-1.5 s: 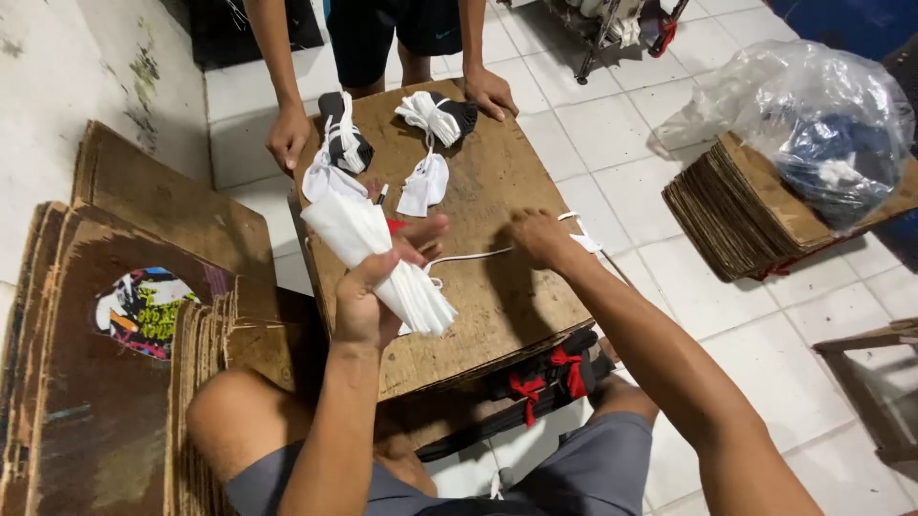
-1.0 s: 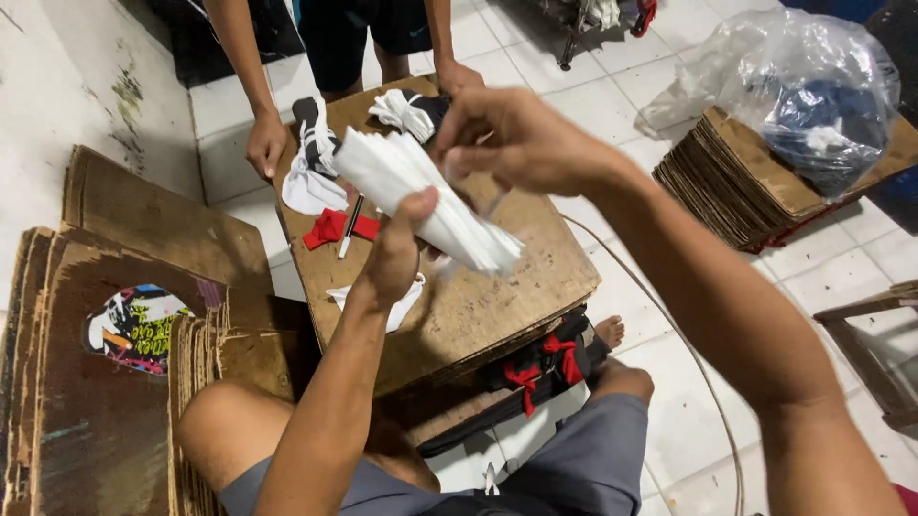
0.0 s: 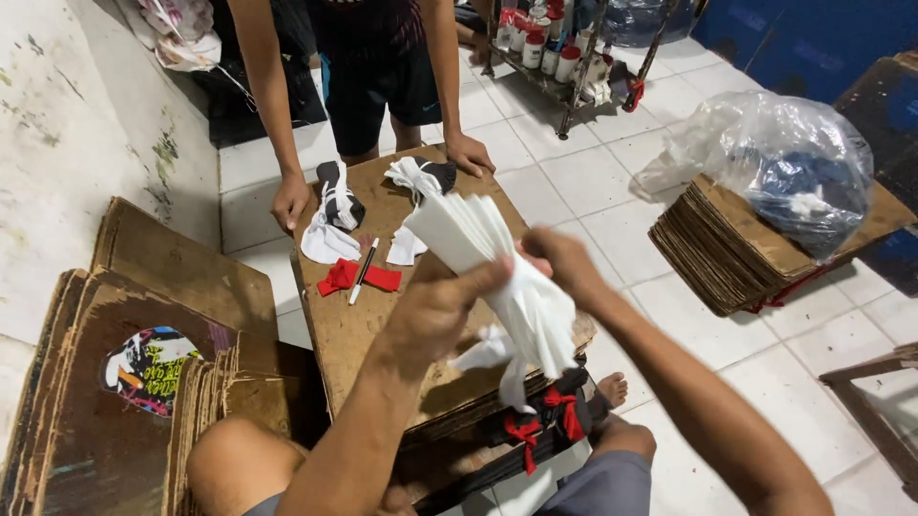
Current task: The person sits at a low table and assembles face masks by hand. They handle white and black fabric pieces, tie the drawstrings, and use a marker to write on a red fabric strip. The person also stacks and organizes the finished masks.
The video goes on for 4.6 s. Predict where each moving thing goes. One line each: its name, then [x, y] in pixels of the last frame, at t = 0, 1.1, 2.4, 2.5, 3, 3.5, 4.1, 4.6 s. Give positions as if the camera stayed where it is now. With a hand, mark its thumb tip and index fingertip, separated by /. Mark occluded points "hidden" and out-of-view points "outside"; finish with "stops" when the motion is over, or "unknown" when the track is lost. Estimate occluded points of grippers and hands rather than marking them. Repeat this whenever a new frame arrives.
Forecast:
stack of white fabric pieces: [499, 275] [527, 290] [463, 289] [467, 291] [474, 288] [472, 298] [483, 309] [470, 304]
white drawstring with plain cloth flap: [488, 351] hidden [452, 375] [456, 373] stops
left hand: [520, 278]/[514, 227] [519, 285]/[519, 275] [459, 297]/[462, 294] [466, 299]/[463, 290] [468, 301]/[463, 284] [457, 298]/[458, 292] [456, 303]/[459, 299] [472, 312]/[468, 320]
right hand: [526, 267]/[522, 239] [533, 262]/[540, 256] [451, 335]/[452, 328] [462, 325]/[459, 317] [492, 306]/[493, 288] [578, 329]/[584, 309] [509, 312]/[507, 315] [469, 332]/[466, 336]

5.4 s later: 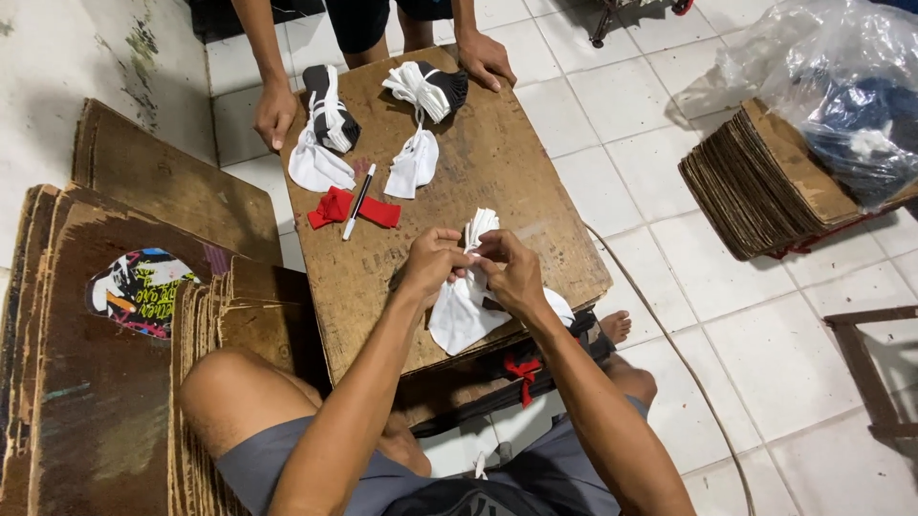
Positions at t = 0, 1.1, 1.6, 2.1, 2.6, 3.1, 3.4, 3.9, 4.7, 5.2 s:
stack of white fabric pieces: [476, 247] outside outside hidden hidden hidden hidden hidden hidden hidden
white drawstring with plain cloth flap: [462, 315] outside hidden hidden hidden hidden hidden hidden hidden hidden
stack of white and black fabric pieces: [425, 90] [425, 90] [425, 90] [425, 90] [415, 91] [443, 112] [473, 101] [445, 150] stops
white drawstring with handwritten cloth label: [412, 163] [412, 163] [412, 163] [412, 163] [412, 163] [419, 150] [497, 230] [463, 227] stops
long red fabric strip: [377, 212] [377, 212] [377, 212] [377, 212] [377, 212] [377, 212] [377, 212] [377, 212] [377, 212] [402, 234]
crumpled red fabric piece: [330, 208] [330, 208] [330, 208] [330, 208] [330, 208] [330, 208] [330, 208] [330, 208] [331, 208] [311, 199]
left hand: [475, 259]/[457, 239] outside outside outside [402, 313]/[400, 290] [413, 169]/[358, 84] [471, 152]/[454, 115] [445, 223]/[430, 207] [330, 219]/[322, 201] [331, 212]/[317, 192]

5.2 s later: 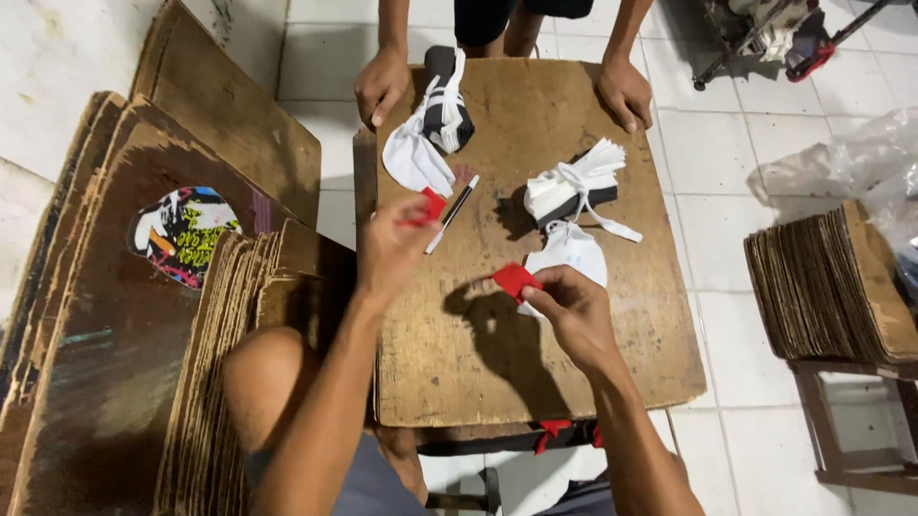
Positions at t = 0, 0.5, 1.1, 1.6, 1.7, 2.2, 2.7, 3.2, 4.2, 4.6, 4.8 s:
long red fabric strip: [515, 281] [560, 354] [556, 378] [536, 399] [551, 372] [560, 404] [642, 433] [616, 449] [538, 370] [516, 357] [522, 361]
left hand: [445, 234]/[432, 203] [524, 369]/[525, 344] [473, 362]/[470, 340] [441, 395]/[440, 370] [457, 412]/[455, 369] [440, 409]/[436, 371] [490, 424]/[497, 404] [562, 442]/[563, 419] [445, 388]/[450, 367] [486, 383]/[489, 348] [446, 291]/[443, 272]
right hand: [519, 290]/[526, 282] [606, 352]/[606, 346] [652, 422]/[654, 394] [650, 405]/[640, 395] [659, 397]/[648, 395] [708, 415]/[712, 401] [808, 447]/[813, 422] [639, 461]/[640, 409] [660, 357]/[688, 319] [605, 377]/[624, 345] [623, 392]/[652, 365]

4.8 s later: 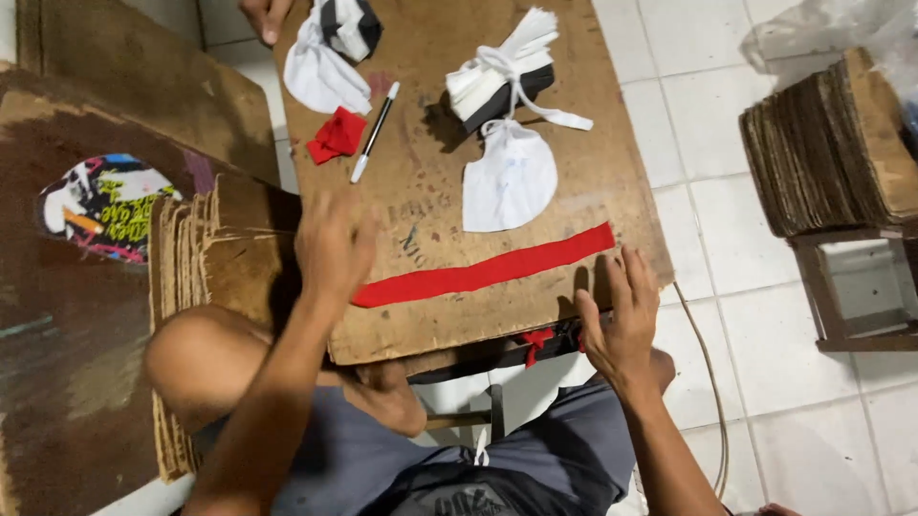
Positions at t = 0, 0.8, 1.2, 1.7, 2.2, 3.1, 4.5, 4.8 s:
black marker with white ends: [374, 132] [535, 379] [575, 431] [617, 302] [605, 292] [607, 291] [631, 278] [624, 278]
left hand: [373, 221]/[365, 200] [470, 378]/[481, 369] [520, 346]/[539, 374] [527, 238]/[545, 237] [538, 250]/[564, 240] [549, 250]/[571, 233] [555, 246]/[580, 229] [560, 248]/[585, 234]
right hand: [576, 294]/[602, 260] [503, 377]/[495, 373] [543, 405]/[540, 388] [582, 281]/[585, 268] [580, 274]/[583, 265] [582, 272]/[584, 265] [604, 262]/[606, 255] [598, 261]/[604, 254]

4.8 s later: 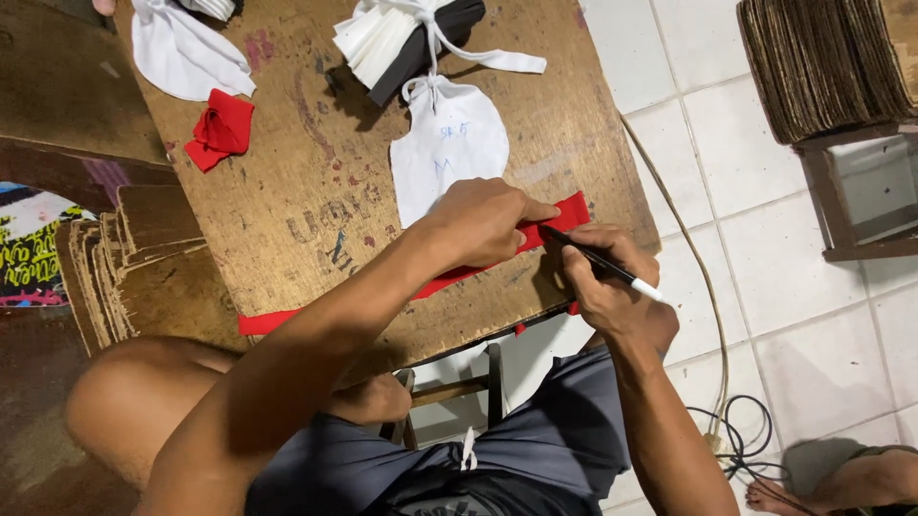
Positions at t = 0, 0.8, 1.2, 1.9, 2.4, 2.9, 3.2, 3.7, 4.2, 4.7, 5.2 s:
black marker with white ends: [602, 262] [637, 257] [627, 245] [634, 245] [639, 252] [639, 250] [626, 244] [631, 248] [666, 244] [540, 414] [485, 425]
left hand: [520, 236]/[551, 211] [522, 238]/[553, 202] [535, 233]/[565, 204] [534, 230]/[563, 201] [535, 228]/[565, 197] [537, 229]/[566, 199] [535, 229]/[566, 198] [536, 227]/[568, 196] [549, 226]/[570, 186] [439, 270]/[439, 230] [414, 309]/[413, 285]
right hand: [568, 245]/[575, 236] [604, 241]/[614, 229] [590, 234]/[597, 224] [597, 231]/[602, 223] [602, 234]/[607, 227] [603, 234]/[607, 224] [594, 232]/[599, 222] [597, 235]/[602, 223] [634, 235]/[641, 226] [487, 390]/[494, 369] [446, 437]/[448, 430]

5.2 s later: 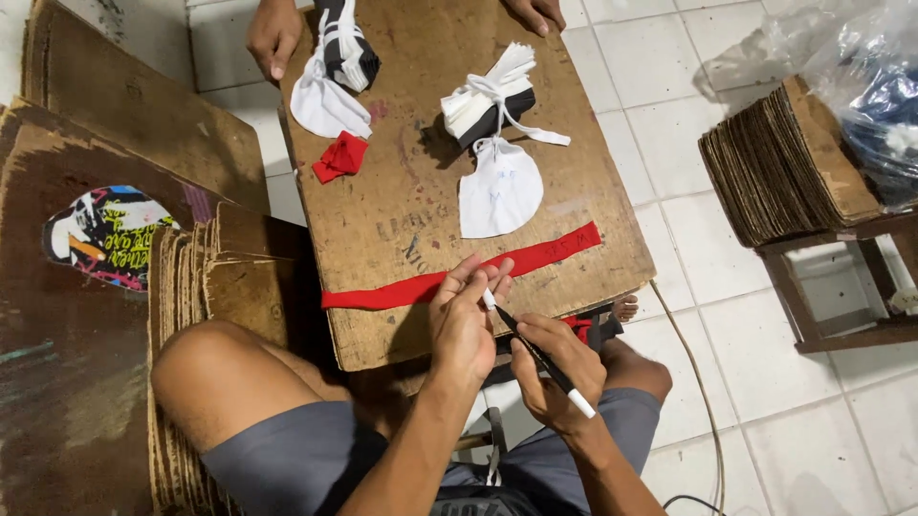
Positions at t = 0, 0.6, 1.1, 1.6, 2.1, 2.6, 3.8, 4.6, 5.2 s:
stack of white and black fabric pieces: [488, 97] [488, 97] [488, 97] [496, 83] [491, 84] [493, 91] [482, 142] stops
white drawstring with handwritten cloth label: [501, 189] [501, 189] [501, 189] [504, 184] [519, 132] [508, 148] [596, 100] [501, 387] [538, 317]
black marker with white ends: [538, 353] [514, 321] [389, 144] [374, 143] stops
left hand: [484, 273]/[483, 259] [469, 275]/[471, 269] [384, 184]/[382, 174] [487, 125]/[480, 85] [485, 125]/[470, 100] [470, 119]/[469, 97] [592, 123]/[576, 49] [495, 399]/[518, 397] [542, 300]/[545, 297]
right hand: [518, 340]/[521, 331] [478, 305]/[478, 297] [474, 150]/[476, 144] [568, 103]/[560, 85] [636, 89]/[656, 54] [507, 112]/[510, 121] [633, 86]/[623, 58] [805, 206]/[770, 221] [540, 304]/[534, 264]

